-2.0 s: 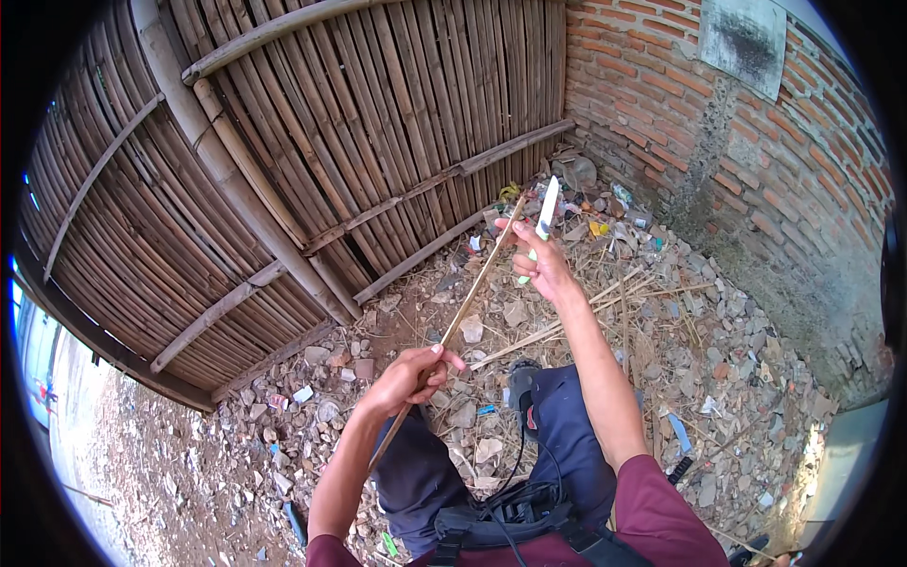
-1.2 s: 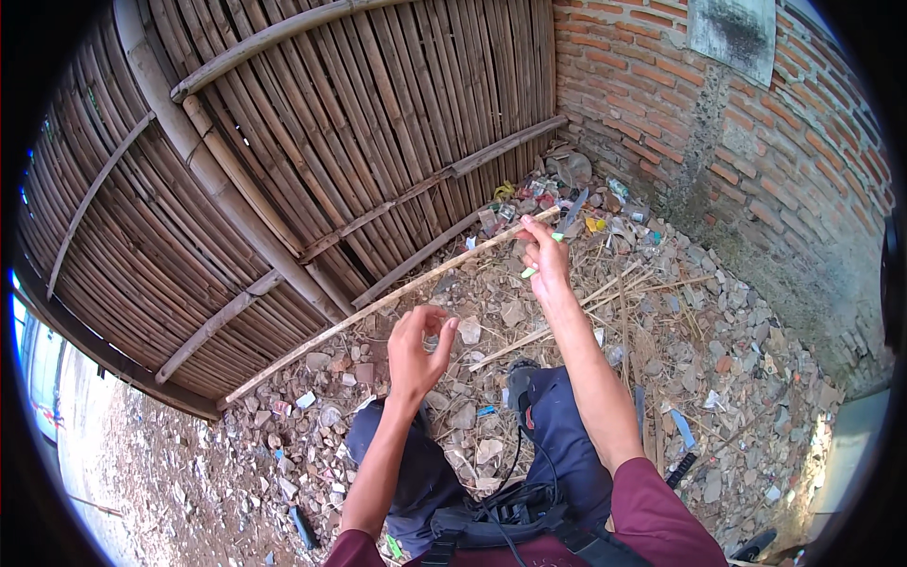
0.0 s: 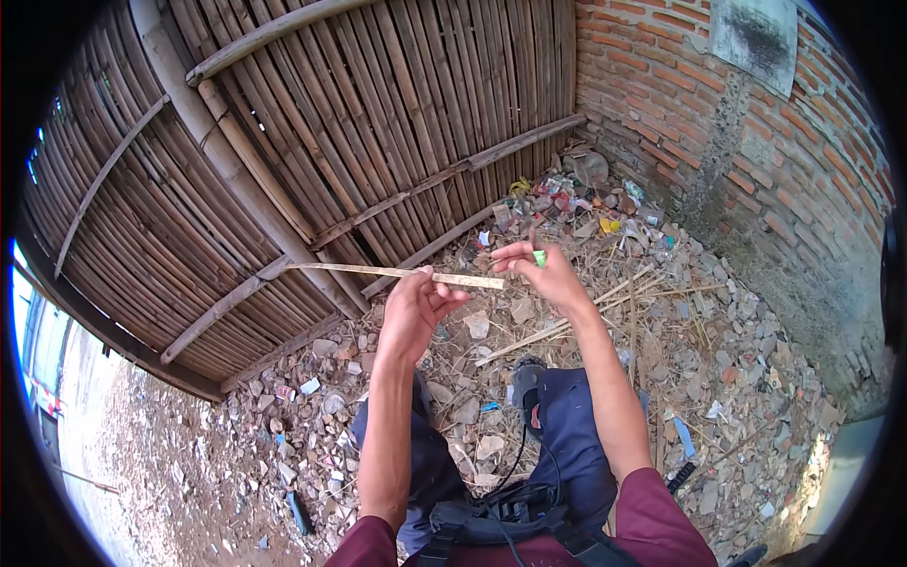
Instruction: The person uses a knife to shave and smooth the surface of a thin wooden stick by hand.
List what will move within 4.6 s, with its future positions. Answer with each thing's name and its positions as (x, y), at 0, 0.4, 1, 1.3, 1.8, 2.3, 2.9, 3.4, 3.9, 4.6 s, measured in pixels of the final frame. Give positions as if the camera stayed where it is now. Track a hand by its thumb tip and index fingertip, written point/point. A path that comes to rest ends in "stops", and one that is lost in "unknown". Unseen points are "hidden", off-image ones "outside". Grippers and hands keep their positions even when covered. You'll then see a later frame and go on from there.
thin bamboo stick: (371, 271) (505, 291) (549, 247) (535, 238) (503, 212) (496, 212) (505, 236) (498, 209) (487, 203) (510, 226)
green-handled knife: (539, 252) (532, 240) (585, 234) (582, 232) (495, 280) (490, 277) (520, 241) (483, 280) (476, 280) (504, 267)
left hand: (425, 267)/(438, 280) (560, 371)/(558, 368) (503, 354)/(492, 354) (486, 337)/(484, 350) (476, 316)/(472, 331) (472, 328)/(463, 332) (474, 362)/(463, 366) (463, 335)/(458, 342) (463, 328)/(460, 338) (476, 341)/(470, 345)
right hand: (506, 267)/(493, 258) (517, 243)/(497, 249) (561, 224)/(550, 219) (562, 226)/(547, 218) (492, 274)/(494, 273) (485, 266)/(488, 271) (517, 233)/(509, 241) (477, 262)/(476, 269) (472, 272)/(472, 276) (493, 257)/(494, 265)

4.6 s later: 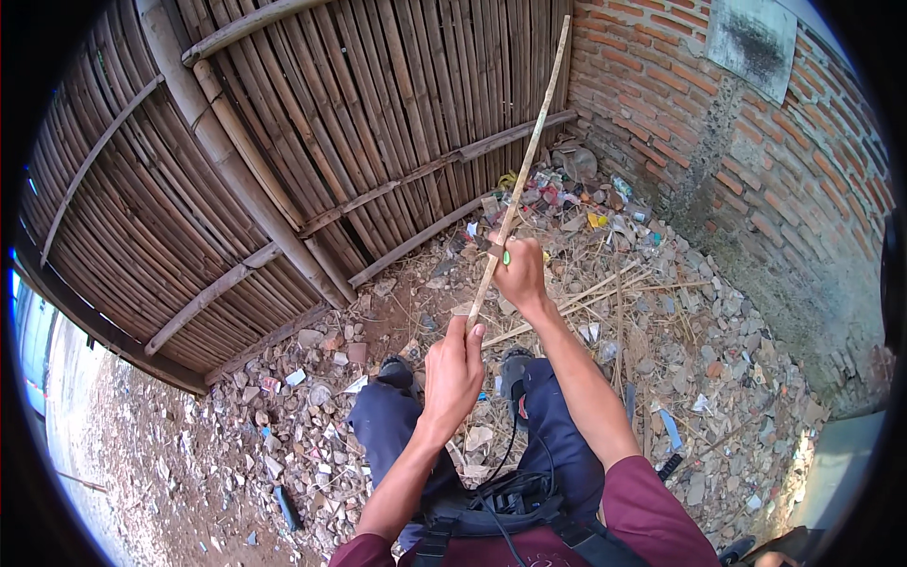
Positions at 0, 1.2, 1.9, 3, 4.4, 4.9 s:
thin bamboo stick: (512, 213) (502, 212) (513, 224) (494, 264) (487, 206) (479, 233)
green-handled knife: (502, 254) (511, 227) (522, 225) (541, 221) (481, 263) (486, 253)
left hand: (476, 327)/(469, 331) (466, 344)/(458, 354) (453, 370)/(446, 382) (438, 403)/(445, 426) (452, 329)/(459, 337) (450, 359)/(446, 361)
right hand: (491, 244)/(492, 252) (503, 225)/(498, 237) (516, 224)/(506, 214) (519, 212)/(498, 207) (480, 255)/(477, 257) (484, 240)/(477, 248)

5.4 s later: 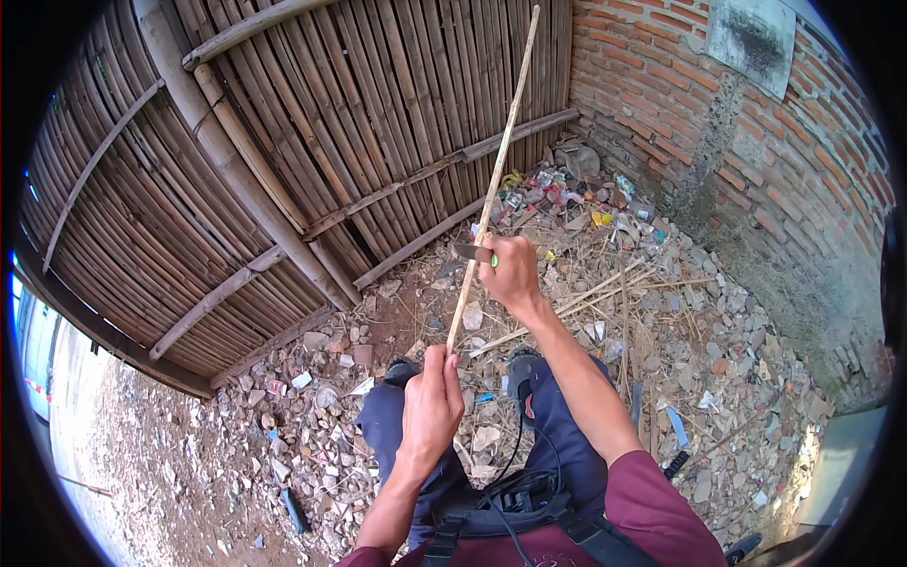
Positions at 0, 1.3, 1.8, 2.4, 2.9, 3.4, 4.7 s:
thin bamboo stick: (483, 227) (481, 286) (495, 287) (502, 254) (467, 226) (459, 208) (468, 224)
green-handled knife: (488, 257) (559, 216) (561, 215) (566, 215) (517, 234) (466, 272) (471, 287)
left hand: (454, 361)/(449, 361) (435, 417)/(444, 431) (443, 413)/(462, 428) (454, 380)/(452, 365) (457, 311)/(473, 314) (444, 315)/(458, 315) (441, 337)/(450, 352)
right hand: (485, 247)/(479, 252) (543, 203)/(520, 200) (528, 209)/(524, 196) (529, 207)/(527, 192) (499, 234)/(513, 217) (476, 283)/(476, 269) (481, 288)/(479, 285)

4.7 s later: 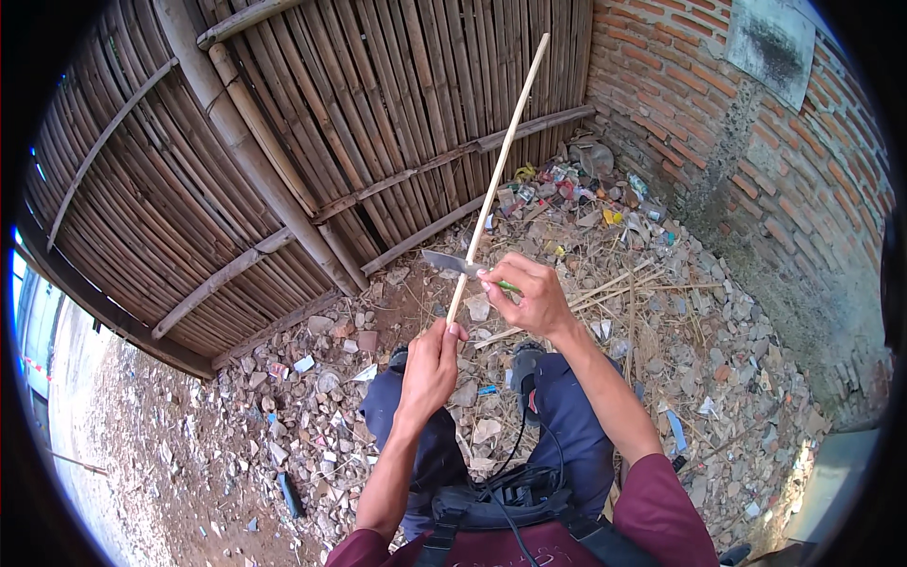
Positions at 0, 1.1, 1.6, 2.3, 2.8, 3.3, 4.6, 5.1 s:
thin bamboo stick: (485, 213) (496, 201) (501, 207) (507, 232) (504, 278) (510, 242) (507, 203) (526, 232)
green-handled knife: (485, 276) (493, 273) (502, 257) (517, 233) (572, 221) (560, 227) (494, 274) (526, 248)
left hand: (451, 326)/(459, 341) (469, 321)/(463, 330) (474, 336)/(465, 343) (469, 363)/(467, 368) (458, 399)/(462, 410) (463, 362)/(460, 368) (477, 329)/(477, 333) (482, 359)/(481, 365)
right hand: (495, 278)/(493, 275) (493, 271)/(489, 261) (505, 251)/(494, 242) (518, 228)/(513, 229) (554, 227)/(540, 217) (542, 224)/(521, 215) (495, 262)/(495, 264) (525, 238)/(519, 240)

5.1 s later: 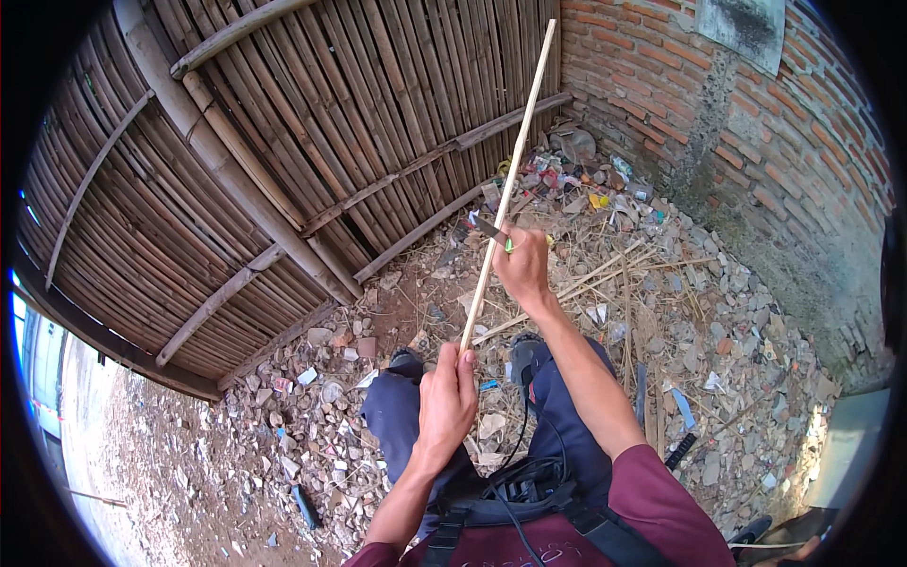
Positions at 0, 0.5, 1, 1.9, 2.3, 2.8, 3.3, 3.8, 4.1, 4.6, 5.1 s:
thin bamboo stick: (499, 224) (479, 191) (494, 204) (483, 195) (494, 215) (503, 243) (478, 267) (405, 226) (466, 219) (482, 211) (479, 230)
green-handled knife: (503, 240) (475, 277) (490, 259) (479, 272) (493, 255) (521, 212) (553, 207) (515, 227) (506, 237) (520, 234) (557, 222)
left hand: (467, 353)/(467, 359) (462, 322)/(459, 326) (469, 334)/(466, 338) (457, 331)/(457, 324) (464, 346)/(460, 337) (468, 381)/(463, 374) (445, 389)/(453, 394) (405, 361)/(420, 364) (442, 349)/(445, 352) (449, 341)/(448, 343) (447, 353)/(448, 360)
right hand: (501, 229)/(495, 233) (471, 265)/(474, 269) (486, 248)/(480, 243) (475, 261)/(478, 263) (488, 247)/(489, 248) (519, 203)/(509, 213) (539, 215)/(523, 212) (482, 225)/(466, 218) (473, 235)/(457, 221) (482, 238)/(476, 243) (531, 210)/(530, 217)

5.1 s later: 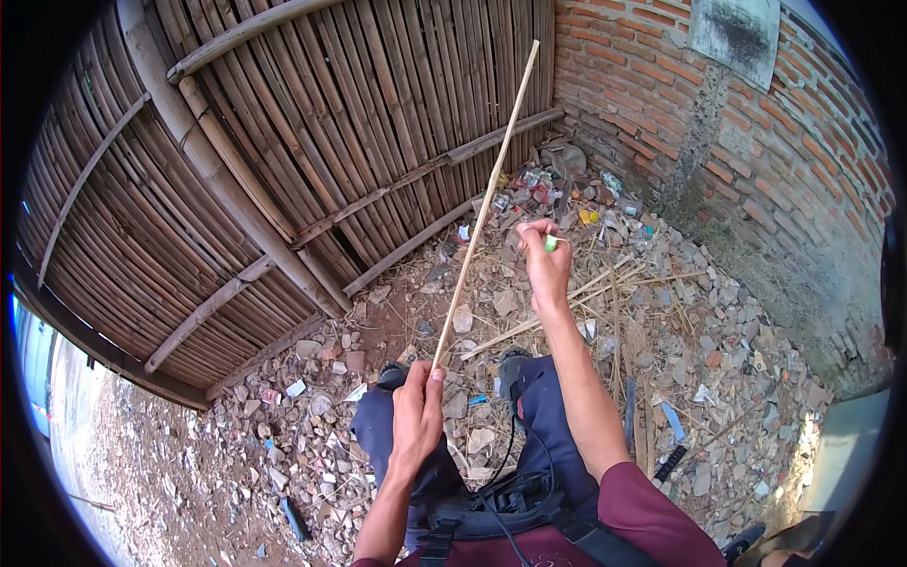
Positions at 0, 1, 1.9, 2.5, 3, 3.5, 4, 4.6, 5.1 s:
thin bamboo stick: (472, 248) (484, 211) (505, 215) (486, 240) (459, 264) (403, 307) (470, 235) (494, 232) (494, 235)
green-handled knife: (550, 241) (504, 257) (501, 268) (493, 262) (483, 253) (580, 242) (483, 298) (480, 319) (485, 305)
left hand: (438, 371)/(440, 377) (454, 323)/(463, 330) (469, 341)/(459, 342) (451, 372)/(441, 376) (435, 390)/(426, 394) (388, 428)/(390, 431) (442, 357)/(441, 360) (463, 351)/(459, 348) (458, 360)/(457, 356)
right hand: (524, 229)/(523, 236) (478, 254)/(465, 265) (495, 262)/(492, 258) (491, 255)/(484, 246) (481, 240)/(482, 236) (562, 245)/(555, 250) (479, 299)/(475, 297) (477, 316)/(478, 314) (480, 300)/(480, 303)

